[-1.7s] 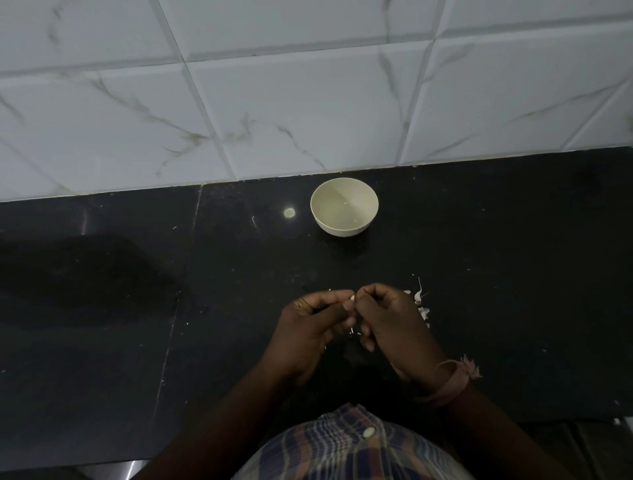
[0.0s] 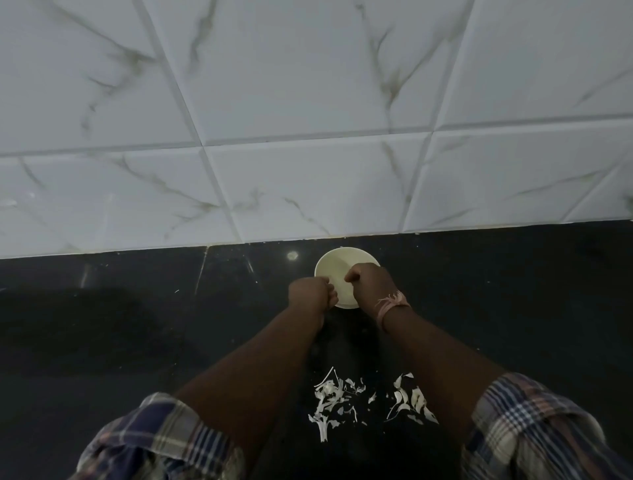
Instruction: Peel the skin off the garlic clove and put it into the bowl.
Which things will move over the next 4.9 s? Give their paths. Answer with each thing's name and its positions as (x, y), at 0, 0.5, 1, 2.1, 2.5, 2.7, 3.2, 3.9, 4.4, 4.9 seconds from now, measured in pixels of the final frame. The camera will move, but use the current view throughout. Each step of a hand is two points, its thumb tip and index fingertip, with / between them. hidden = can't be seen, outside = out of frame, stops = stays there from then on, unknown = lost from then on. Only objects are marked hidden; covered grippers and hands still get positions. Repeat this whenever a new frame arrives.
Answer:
cream bowl: (344, 275) (352, 282) (351, 298) stops
small garlic clove: hidden hidden hidden hidden (359, 377) (354, 381) (356, 376) (356, 385) (346, 386) (331, 389)
left hand: (326, 284)/(329, 282) (326, 292)/(324, 288) (335, 314)/(341, 313) (375, 374)/(377, 368) (359, 383)/(364, 383) (353, 387)/(358, 384) (352, 382)/(362, 376) (351, 390)/(358, 384) (344, 393)/(346, 379) (332, 394)/(338, 380)
right hand: (362, 281)/(347, 277) (362, 317)/(351, 312) (413, 348)/(405, 345) (391, 379)/(383, 372) (366, 382)/(361, 380) (359, 383)/(355, 383) (358, 381)/(355, 382) (359, 385)/(356, 391) (357, 391)/(352, 398) (365, 394)/(359, 395)

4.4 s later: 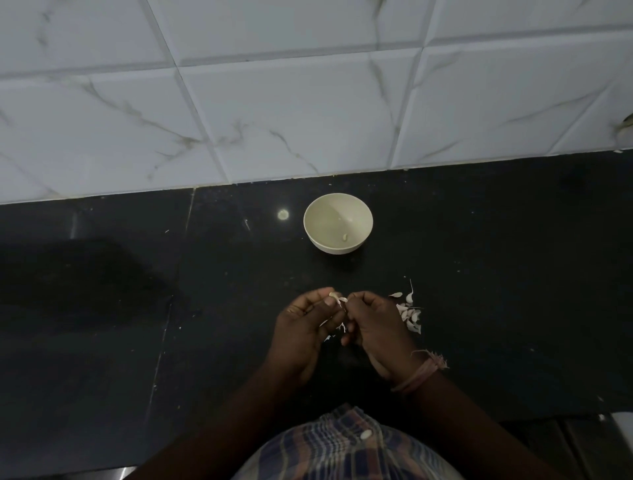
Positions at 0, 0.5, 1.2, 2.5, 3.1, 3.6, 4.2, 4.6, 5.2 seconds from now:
small garlic clove: (335, 298) (322, 302) (327, 310) (339, 310) (344, 311) (341, 307) (331, 305) (336, 304) (344, 309)
left hand: (333, 301)/(335, 292) (322, 306)/(327, 296) (331, 317)/(327, 309) (336, 317)/(340, 307) (344, 314)/(351, 307) (340, 314)/(343, 304) (328, 310)/(332, 300) (335, 311)/(337, 303) (340, 314)/(344, 307)
right hand: (345, 302)/(341, 307) (352, 306)/(347, 306) (340, 316)/(330, 307) (344, 316)/(345, 317) (349, 311)/(347, 314) (348, 308)/(344, 315) (352, 304)/(349, 308) (344, 307)/(342, 305) (347, 311)/(346, 311)

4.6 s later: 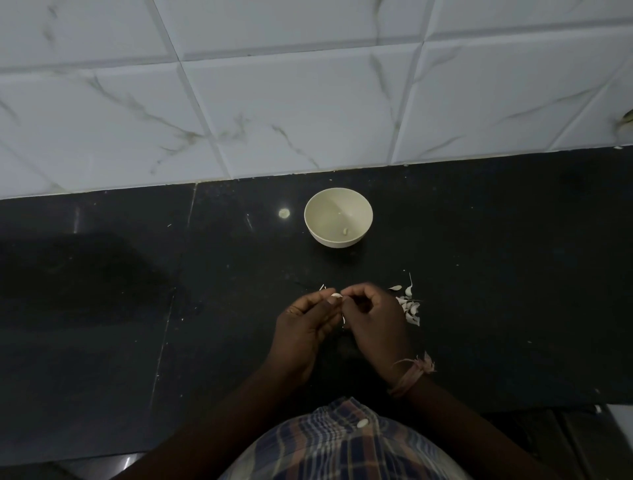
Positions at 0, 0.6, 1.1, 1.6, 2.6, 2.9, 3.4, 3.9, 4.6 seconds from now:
left hand: (335, 302)/(337, 294) (340, 304)/(344, 297) (342, 305)/(351, 301) (334, 302)/(345, 300) (334, 297)/(344, 297) (333, 300)/(340, 293) (337, 300)/(339, 301) (333, 302)/(335, 302) (336, 305)/(340, 304)
right hand: (344, 298)/(342, 296) (347, 302)/(346, 301) (351, 300)/(347, 302) (355, 300)/(350, 303) (340, 300)/(333, 286) (340, 299)/(333, 283) (344, 297)/(344, 296) (341, 303)/(340, 303) (343, 303)/(344, 305)

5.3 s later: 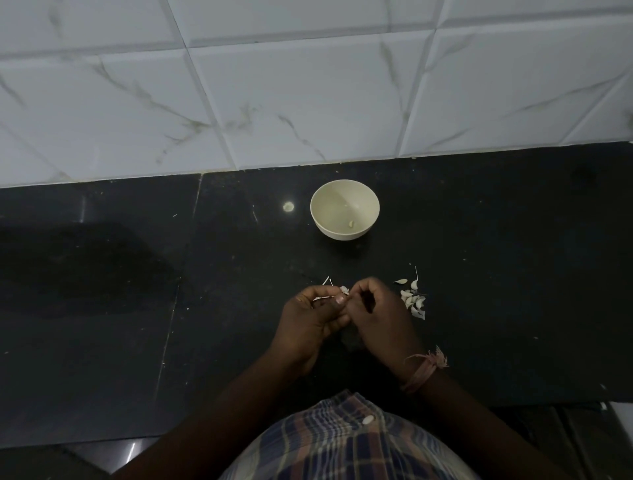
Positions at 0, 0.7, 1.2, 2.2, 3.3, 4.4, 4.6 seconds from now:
small garlic clove: (345, 297) (334, 295) (335, 288) (343, 286) stops
left hand: (341, 300)/(344, 295) (327, 296)/(335, 290) (330, 294)/(332, 288) (342, 293)/(345, 287) (333, 296)/(337, 284) (334, 297)/(340, 291) (337, 298)/(341, 292)

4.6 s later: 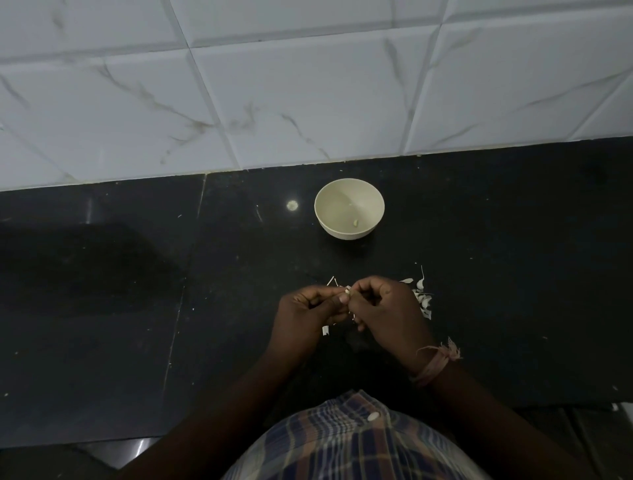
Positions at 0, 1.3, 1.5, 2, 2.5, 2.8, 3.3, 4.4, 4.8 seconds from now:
small garlic clove: (347, 291) (338, 299) (331, 306) (328, 302) (338, 295) (343, 293) (349, 292) (346, 265) (343, 266)
left hand: (342, 298)/(346, 293) (339, 297)/(347, 294) (337, 293)/(348, 291) (328, 300)/(341, 285) (337, 293)/(350, 281) (341, 292)/(350, 286) (342, 295)/(348, 286) (342, 271)/(345, 266) (341, 270)/(343, 263)
right hand: (347, 293)/(347, 297) (362, 291)/(356, 296) (359, 292)/(355, 293) (356, 292)/(358, 293) (345, 295)/(341, 293) (352, 293)/(348, 294) (354, 293)/(348, 294) (351, 266)/(347, 264) (345, 273)/(345, 265)

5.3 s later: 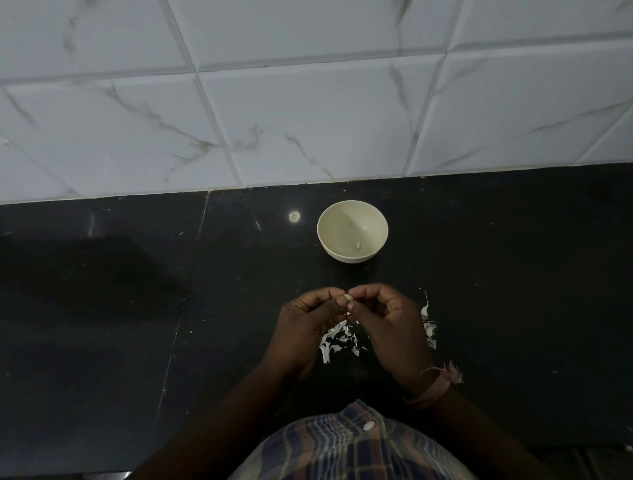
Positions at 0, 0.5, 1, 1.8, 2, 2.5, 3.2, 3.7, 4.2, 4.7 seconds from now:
left hand: (346, 303)/(348, 296) (339, 301)/(345, 295) (338, 297)/(346, 294) (345, 299)/(344, 297) (345, 297)/(344, 294) (344, 299)/(345, 295) (343, 300)/(350, 291) (341, 297)/(350, 293) (336, 297)/(343, 295) (332, 304)/(338, 298)
right hand: (348, 304)/(350, 295) (348, 301)/(347, 294) (346, 303)/(346, 298) (352, 295)/(346, 297) (351, 293)/(347, 293) (349, 295)/(348, 297) (354, 293)/(351, 300) (354, 291)/(351, 302) (368, 290)/(370, 314) (351, 302)/(365, 325)

